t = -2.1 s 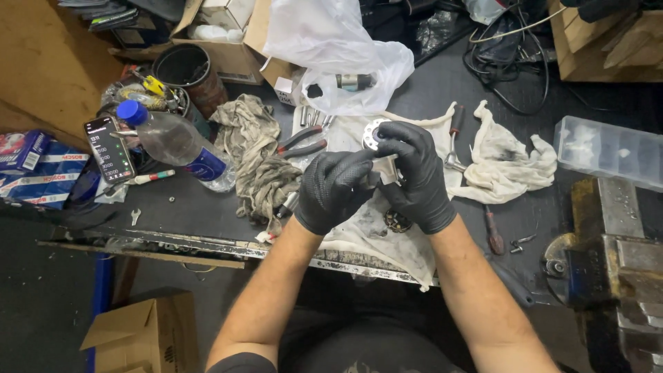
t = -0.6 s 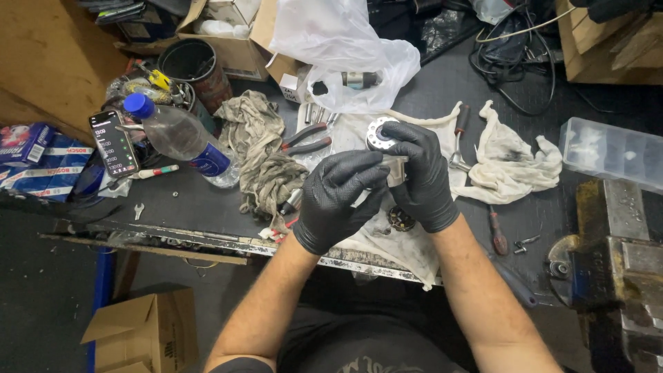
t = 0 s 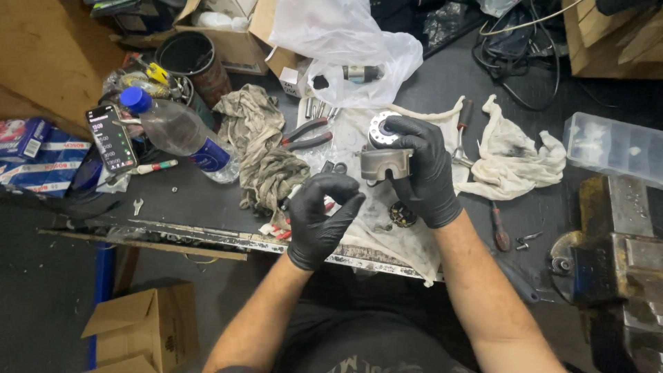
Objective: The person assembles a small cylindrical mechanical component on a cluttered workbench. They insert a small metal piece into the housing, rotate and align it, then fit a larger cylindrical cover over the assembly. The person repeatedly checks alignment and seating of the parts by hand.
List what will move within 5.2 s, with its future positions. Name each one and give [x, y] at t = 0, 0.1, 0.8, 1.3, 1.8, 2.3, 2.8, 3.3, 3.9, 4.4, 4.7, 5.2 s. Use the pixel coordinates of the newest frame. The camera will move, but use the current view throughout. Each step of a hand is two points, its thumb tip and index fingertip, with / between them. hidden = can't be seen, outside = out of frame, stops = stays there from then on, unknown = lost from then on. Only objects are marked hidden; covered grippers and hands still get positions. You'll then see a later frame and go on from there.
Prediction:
notched metal cylindrical end cover: [385, 164] [386, 163] [376, 168] [351, 202] [350, 189] [337, 185] [344, 185] [348, 184] [348, 184] [355, 203] [350, 210] [351, 210]
left hand: [364, 189]/[353, 178] [375, 201]/[368, 196] [372, 177]/[368, 147] [350, 194]/[347, 181] [352, 185]/[345, 158] [325, 175]/[326, 169] [337, 175]/[333, 169] [346, 176]/[335, 169] [340, 173]/[331, 167] [347, 193]/[345, 181] [346, 202]/[341, 191] [384, 157]/[397, 123]
right hand: [382, 169]/[393, 145] [382, 167]/[393, 144] [363, 177]/[399, 130] [388, 152]/[394, 125] [398, 145]/[392, 125] [396, 150]/[393, 126] [398, 151]/[394, 127] [398, 150]/[393, 126] [394, 152]/[392, 127] [393, 156]/[390, 129] [394, 153]/[389, 127] [393, 145]/[404, 118]

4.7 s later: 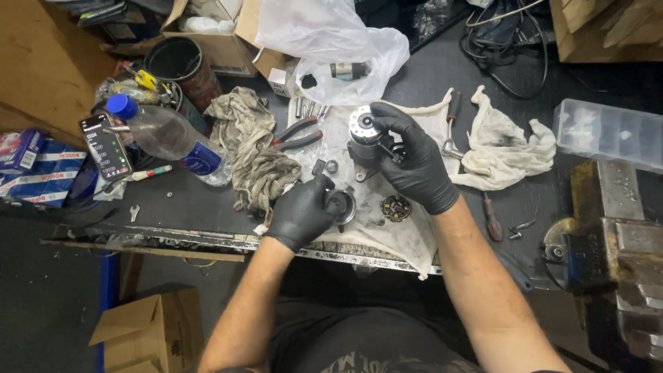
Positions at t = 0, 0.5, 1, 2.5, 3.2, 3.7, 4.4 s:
left hand: [337, 199]/[332, 188] [370, 152]/[380, 117] [373, 154]/[379, 104] [382, 148]/[371, 107] [375, 142]/[371, 103] stops
right hand: [379, 147]/[372, 122] [377, 139]/[386, 112] [369, 143]/[383, 134] [379, 148]/[384, 117] [382, 146]/[388, 133] [378, 146]/[387, 140] [382, 145]/[388, 153]

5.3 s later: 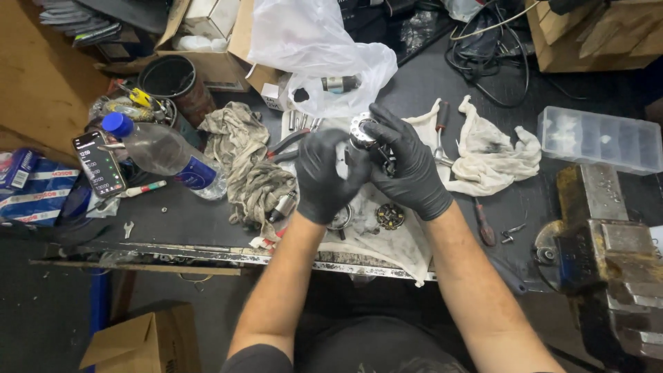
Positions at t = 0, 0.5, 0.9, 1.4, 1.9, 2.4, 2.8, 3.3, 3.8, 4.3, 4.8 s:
left hand: [361, 153]/[349, 138] [371, 155]/[359, 149] [364, 155]/[357, 149] [353, 154]/[355, 144] [341, 156]/[345, 143] [365, 153]/[364, 148] [365, 150]/[361, 152] [346, 164]/[342, 158] [332, 207]/[334, 191] [332, 191]/[335, 183] [333, 192]/[337, 189]

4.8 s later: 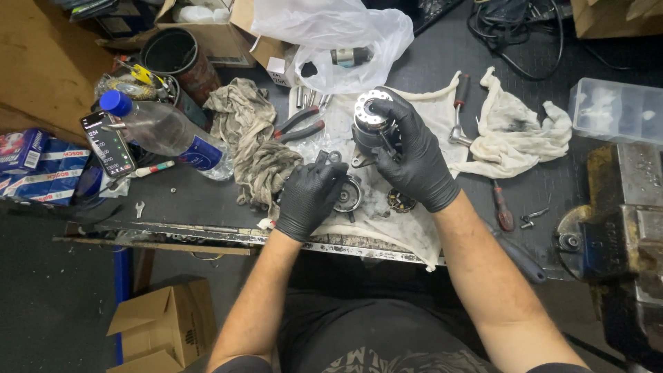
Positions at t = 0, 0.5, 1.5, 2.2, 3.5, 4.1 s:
left hand: [341, 176]/[346, 173] [341, 178]/[344, 176] [361, 217]/[344, 173] [366, 194]/[353, 187] [332, 166]/[332, 155] [376, 140]/[369, 127]
right hand: [370, 145]/[371, 97] [371, 143]/[371, 98] [371, 146]/[372, 100] [388, 142]/[377, 97] [378, 134]/[371, 96] [391, 137]/[375, 96]

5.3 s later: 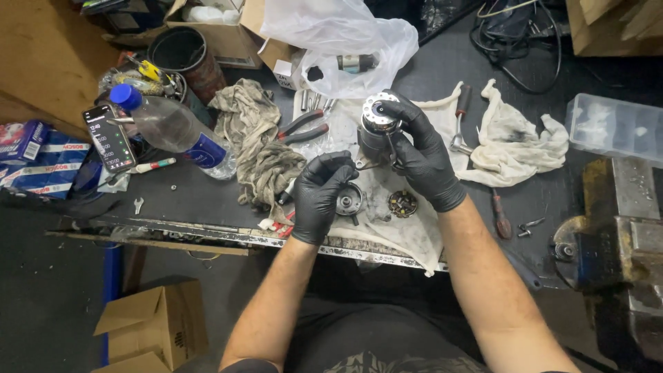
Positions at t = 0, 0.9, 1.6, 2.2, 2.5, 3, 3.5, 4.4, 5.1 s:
cylindrical motor assembly with perforated silver end plate: [379, 126] [382, 126] [369, 132] [394, 120] [393, 122] [391, 121] [390, 120] [389, 123] [388, 128]
left hand: [355, 167]/[348, 153] [388, 143]/[381, 138] [385, 143]/[350, 124] [407, 156]/[383, 121] [394, 144]/[398, 129] [398, 137]/[381, 129] [387, 143]/[385, 134] [391, 140]/[381, 139] [396, 143]/[365, 90]
right hand: [389, 127]/[383, 105] [398, 144]/[385, 104] [379, 145]/[390, 136] [407, 130]/[412, 127] [404, 128]/[409, 125] [385, 141]/[394, 136] [389, 135]/[399, 133] [390, 132]/[410, 125] [397, 133]/[405, 100]

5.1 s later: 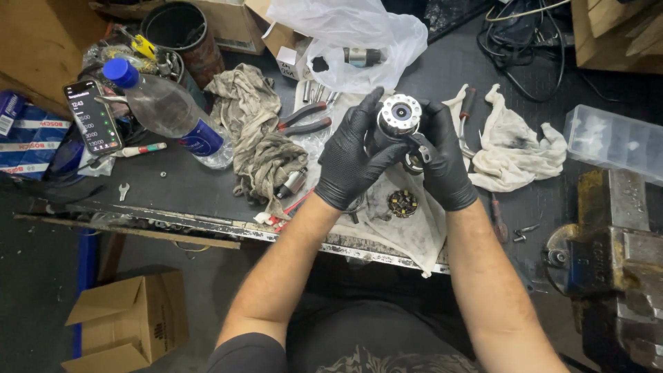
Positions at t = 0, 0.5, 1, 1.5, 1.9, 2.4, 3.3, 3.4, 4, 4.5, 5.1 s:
cylindrical motor assembly with perforated silver end plate: [398, 126] [382, 129] [394, 127] [390, 123] [390, 123] [391, 123] [392, 125] [392, 125] [396, 127] stops
left hand: [406, 142]/[378, 85] [390, 139]/[382, 94] [403, 125]/[393, 93] [396, 119]/[390, 89] [401, 120]/[392, 89] [405, 120]/[394, 92] [398, 126]/[394, 95] [398, 125]/[394, 95] [401, 129]/[397, 97] [404, 122]/[402, 95] [403, 114]/[409, 97]
right hand: [407, 131]/[417, 99] [398, 132]/[402, 129] [417, 130]/[417, 126] [413, 130]/[414, 126] [408, 130]/[414, 125] [406, 127]/[417, 128] [411, 136]/[420, 128] [411, 137]/[418, 132] [415, 137]/[422, 136] [410, 138]/[420, 127] [410, 138]/[422, 128]

